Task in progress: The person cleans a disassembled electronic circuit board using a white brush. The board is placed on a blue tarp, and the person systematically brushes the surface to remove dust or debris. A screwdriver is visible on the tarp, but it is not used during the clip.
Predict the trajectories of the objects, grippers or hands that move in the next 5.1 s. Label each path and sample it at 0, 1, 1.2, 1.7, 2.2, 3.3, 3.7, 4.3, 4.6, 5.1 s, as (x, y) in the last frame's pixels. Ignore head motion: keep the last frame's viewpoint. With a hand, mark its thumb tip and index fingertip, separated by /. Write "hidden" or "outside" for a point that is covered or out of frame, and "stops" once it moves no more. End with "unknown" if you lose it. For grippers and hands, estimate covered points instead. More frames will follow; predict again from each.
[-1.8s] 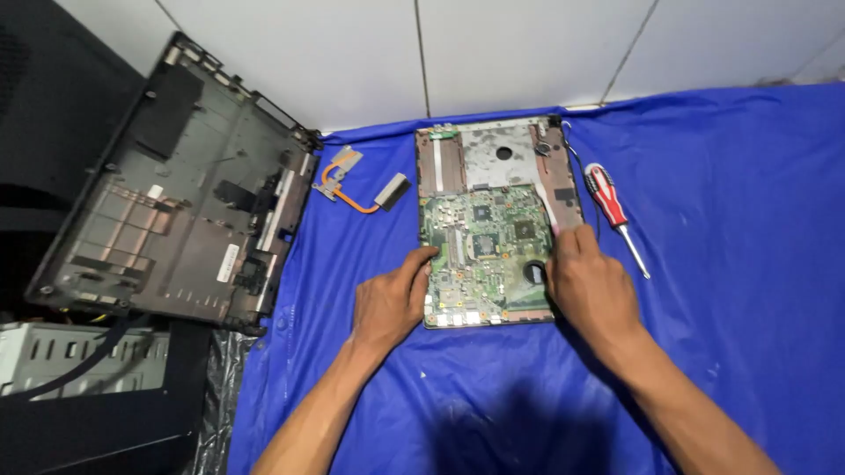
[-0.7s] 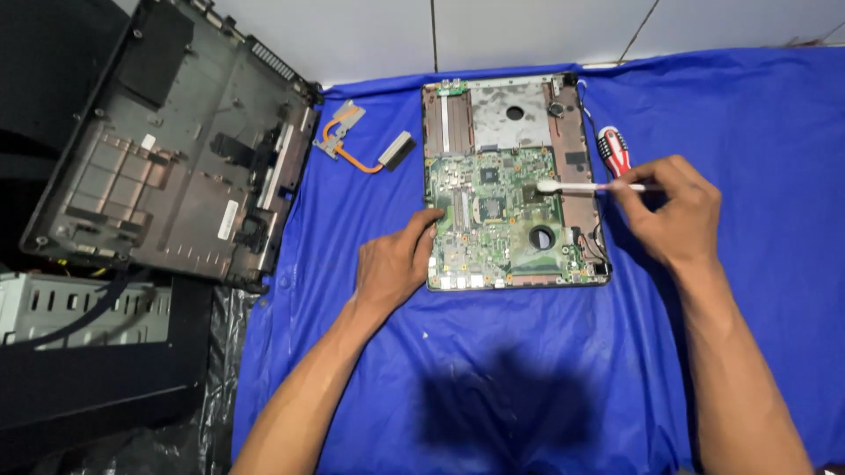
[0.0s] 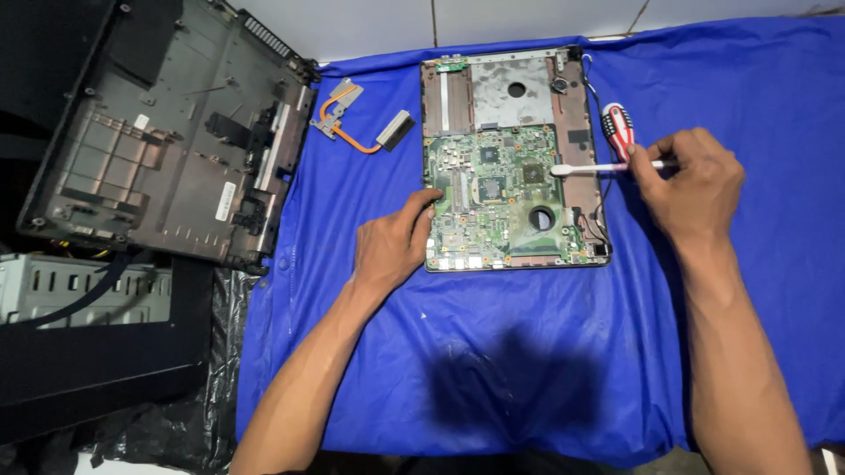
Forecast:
white and pink toothbrush: (610, 168) (619, 156) (610, 162) (587, 167) (583, 177) (521, 191) (549, 174) (546, 212) stops
right hand: (640, 147)/(655, 161) (635, 139)/(658, 156) (629, 146)/(651, 158) (602, 154)/(628, 163) (590, 160)/(616, 168) (529, 190)/(550, 189) (565, 170)/(583, 175) (564, 189)/(580, 199) stops

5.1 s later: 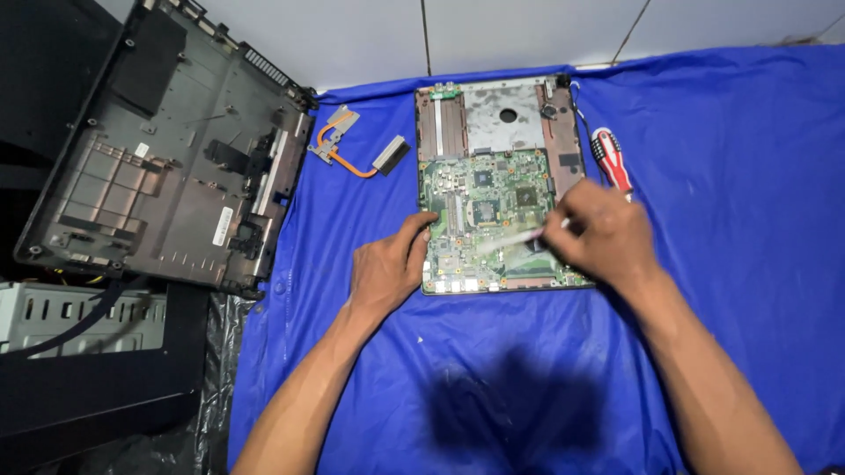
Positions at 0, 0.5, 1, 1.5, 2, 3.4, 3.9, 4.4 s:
white and pink toothbrush: (532, 235) (534, 248) (511, 254) (493, 265) (488, 257) (503, 233) (515, 234) (530, 247)
right hand: (550, 212)/(566, 222) (549, 219)/(568, 229) (523, 235)/(542, 241) (503, 248)/(523, 256) (489, 244)/(513, 253) (512, 231)/(531, 227) (528, 229)/(548, 230) (545, 219)/(562, 231)

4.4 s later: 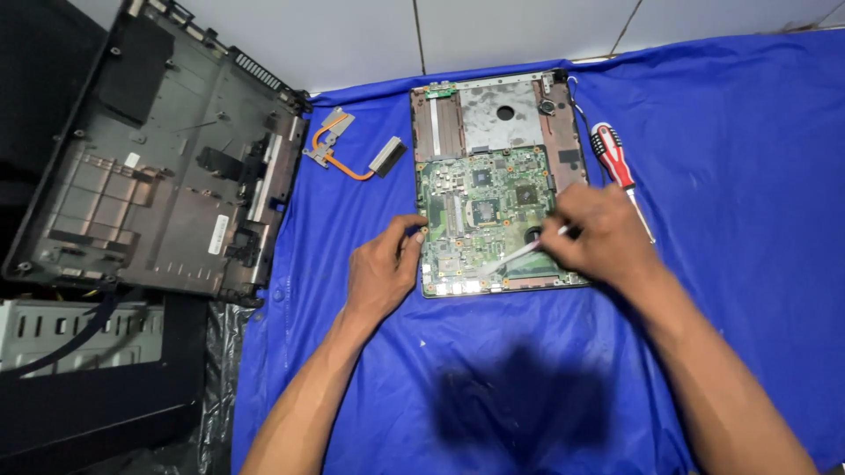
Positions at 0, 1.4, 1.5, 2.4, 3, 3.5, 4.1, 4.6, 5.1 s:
white and pink toothbrush: (531, 247) (549, 252) (547, 255) (621, 248) (606, 233) (599, 209) (566, 224) (562, 206) (561, 199)
right hand: (546, 218)/(564, 230) (561, 213)/(578, 228) (557, 216)/(580, 231) (642, 209)/(662, 224) (620, 195)/(639, 212) (607, 178)/(640, 195) (572, 196)/(600, 208) (577, 173)/(599, 200) (581, 171)/(604, 191)

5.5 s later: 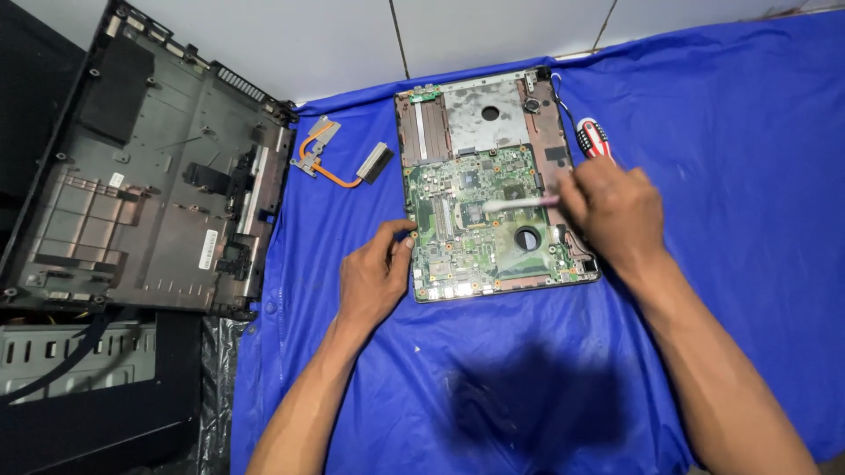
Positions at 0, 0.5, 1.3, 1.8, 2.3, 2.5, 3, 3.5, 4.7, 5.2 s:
white and pink toothbrush: (543, 201) (537, 195) (543, 172) (543, 179) (563, 172) (560, 170) (578, 171) (547, 176) (453, 207) (431, 238)
right hand: (557, 176)/(579, 192) (555, 170)/(577, 185) (553, 182)/(578, 185) (558, 177)/(581, 185) (585, 174)/(591, 172) (578, 175)/(588, 172) (604, 170)/(604, 168) (567, 182)/(566, 170) (460, 245)/(457, 220) (439, 291)/(437, 251)

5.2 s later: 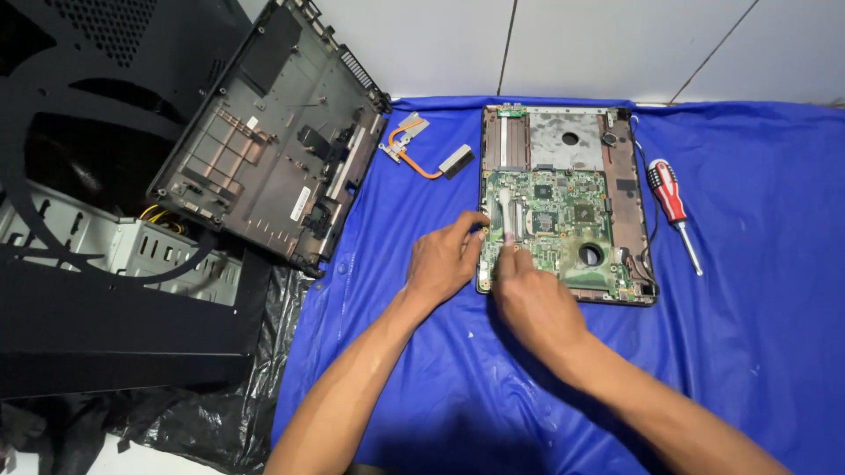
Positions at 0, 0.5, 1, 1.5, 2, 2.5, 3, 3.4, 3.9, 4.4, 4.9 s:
white and pink toothbrush: (508, 235) (502, 209) (552, 180) (598, 174) (655, 186) (642, 200) (614, 227) (609, 235) (592, 226) (596, 241) (587, 249)
right hand: (507, 284)/(509, 249) (506, 246)/(504, 217) (595, 195)/(561, 180) (647, 193)/(613, 171) (699, 199)/(674, 182) (683, 206)/(662, 196) (650, 223)/(634, 223) (613, 221)/(635, 228) (601, 223)/(622, 223) (604, 227)/(625, 239) (599, 229)/(619, 244)

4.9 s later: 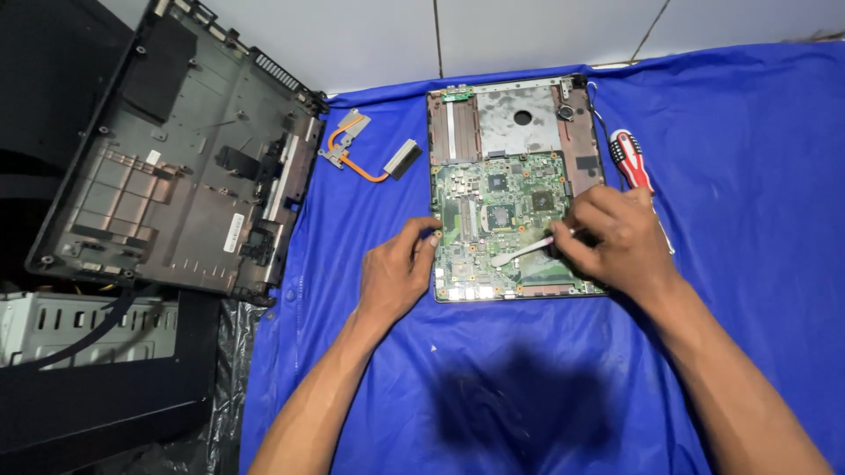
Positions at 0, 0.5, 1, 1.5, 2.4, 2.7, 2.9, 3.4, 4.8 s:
white and pink toothbrush: (544, 243) (543, 239) (560, 231) (541, 246) (534, 240) (527, 253) (524, 256) (507, 265) (494, 237)
right hand: (554, 220)/(577, 234) (551, 215)/(573, 229) (576, 202)/(598, 219) (553, 213)/(576, 227) (544, 210)/(568, 225) (529, 233)/(555, 240) (527, 246)/(550, 245) (494, 259)/(515, 254) (513, 241)/(511, 236)

